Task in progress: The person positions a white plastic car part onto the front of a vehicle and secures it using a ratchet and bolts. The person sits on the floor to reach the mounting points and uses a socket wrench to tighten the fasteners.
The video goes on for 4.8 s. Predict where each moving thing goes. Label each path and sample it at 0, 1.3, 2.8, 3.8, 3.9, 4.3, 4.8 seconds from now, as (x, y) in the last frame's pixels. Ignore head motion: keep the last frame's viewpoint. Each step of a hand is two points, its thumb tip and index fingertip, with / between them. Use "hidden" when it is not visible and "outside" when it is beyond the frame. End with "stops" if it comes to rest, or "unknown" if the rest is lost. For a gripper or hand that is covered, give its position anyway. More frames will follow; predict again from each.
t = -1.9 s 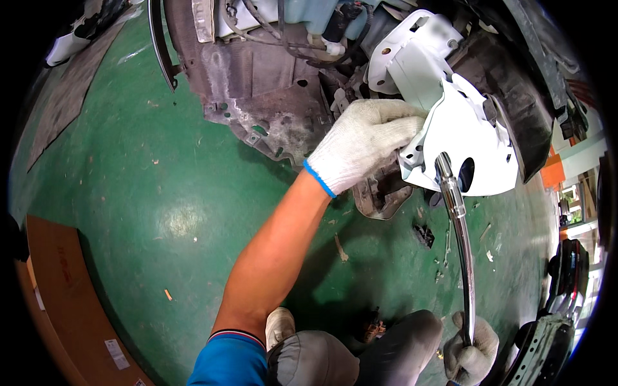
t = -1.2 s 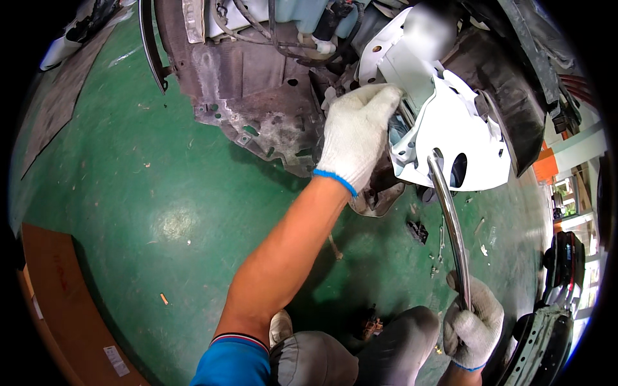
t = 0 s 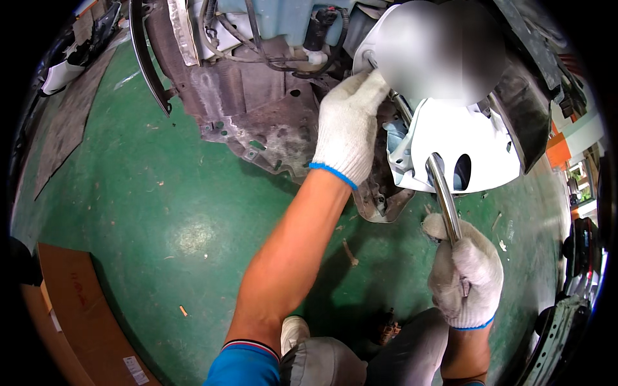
long chrome socket wrench: (436, 172) (444, 169) (446, 142) (447, 151) (447, 148) (448, 165) (445, 209)
left hand: (383, 72)/(388, 77) (405, 82)/(409, 86) (418, 83)/(410, 91) (422, 81)/(406, 91) (421, 83)/(403, 91) (423, 107)/(407, 108) (393, 103)/(394, 100)
right hand: (466, 243)/(434, 225) (481, 251)/(462, 234) (479, 255)/(473, 240) (497, 248)/(460, 278) (496, 249)/(462, 275) (472, 278)/(450, 296) (473, 318)/(443, 327)

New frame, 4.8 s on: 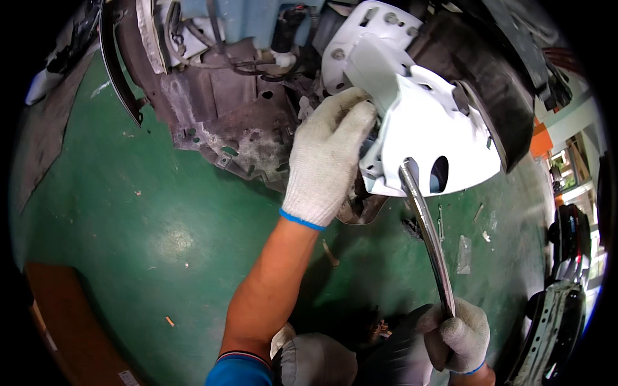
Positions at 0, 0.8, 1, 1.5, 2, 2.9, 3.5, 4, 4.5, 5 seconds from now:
long chrome socket wrench: (421, 212) (469, 278) (423, 281) (442, 329) (420, 326) (381, 297) (412, 291) (408, 267) (402, 212) (388, 166)
small steel bolt: hidden (426, 247) (426, 247) (426, 247) (425, 249) (419, 254) hidden hidden (359, 151) (342, 92)
left hand: (364, 106)/(365, 101) (322, 224)/(319, 225) (360, 274)/(351, 268) (411, 258)/(415, 254) (408, 254)/(406, 252) (412, 250)/(409, 244) (419, 256)/(418, 251) (393, 233)/(391, 219) (366, 167)/(366, 153) (353, 111)/(353, 108)
right hand: (454, 322)/(425, 329) (459, 336)/(456, 331) (440, 327)/(437, 322) (429, 352)/(424, 354) (411, 354)/(408, 355) (404, 333)/(405, 330) (407, 331)/(405, 329) (427, 306)/(417, 298) (426, 275)/(418, 264) (412, 231)/(404, 221)

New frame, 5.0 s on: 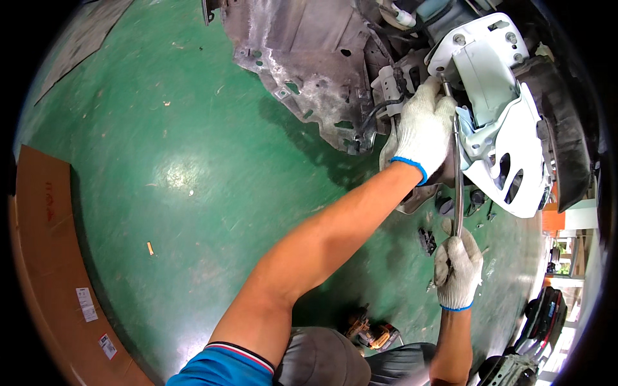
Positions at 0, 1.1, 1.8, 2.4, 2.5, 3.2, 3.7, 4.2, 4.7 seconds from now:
long chrome socket wrench: (458, 164) (462, 175) (473, 165) (472, 164) (472, 163) (474, 162) (461, 196) (439, 294) (406, 343)
left hand: (448, 97)/(443, 96) (469, 162)/(468, 162) (480, 176)/(487, 176) (480, 180)/(479, 188) (478, 182)/(473, 185) (479, 181)/(489, 185) (463, 244)/(465, 247) (384, 301)/(382, 292) (419, 285)/(422, 282)
right hand: (455, 236)/(446, 225) (472, 255)/(465, 233) (488, 260)/(458, 243) (485, 254)/(467, 231) (470, 249)/(479, 231) (484, 255)/(459, 229) (443, 292)/(435, 277) (432, 335)/(430, 337) (390, 359)/(383, 363)

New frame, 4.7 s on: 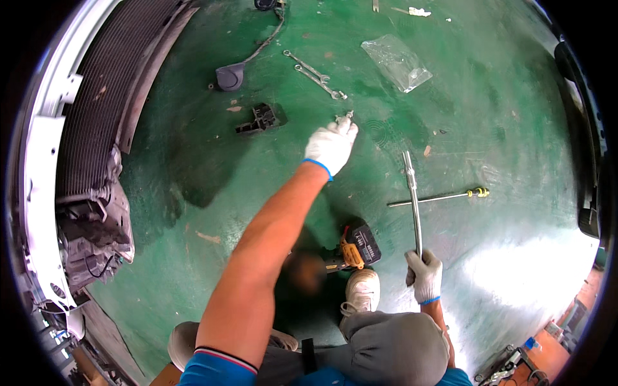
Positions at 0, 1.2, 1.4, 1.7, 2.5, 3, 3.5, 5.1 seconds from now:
long chrome socket wrench: (415, 207) (259, 236) (210, 263) (190, 269) (187, 251) (136, 241) (108, 241) (89, 250)
small steel bolt: (350, 114) hidden hidden hidden (123, 243) (64, 208) (54, 209) hidden
left hand: (337, 139)/(340, 128) (161, 235)/(172, 216) (135, 254)/(142, 235) (108, 269)/(114, 253) (86, 237)/(77, 229) (78, 232)/(74, 214) (87, 228)/(84, 213) (77, 252)/(79, 237)
right hand: (409, 253)/(409, 261) (319, 283)/(316, 275) (290, 288)/(284, 268) (260, 287)/(247, 268) (254, 267)/(241, 251) (225, 265)/(213, 241) (209, 259)/(202, 241) (79, 245)/(89, 261)

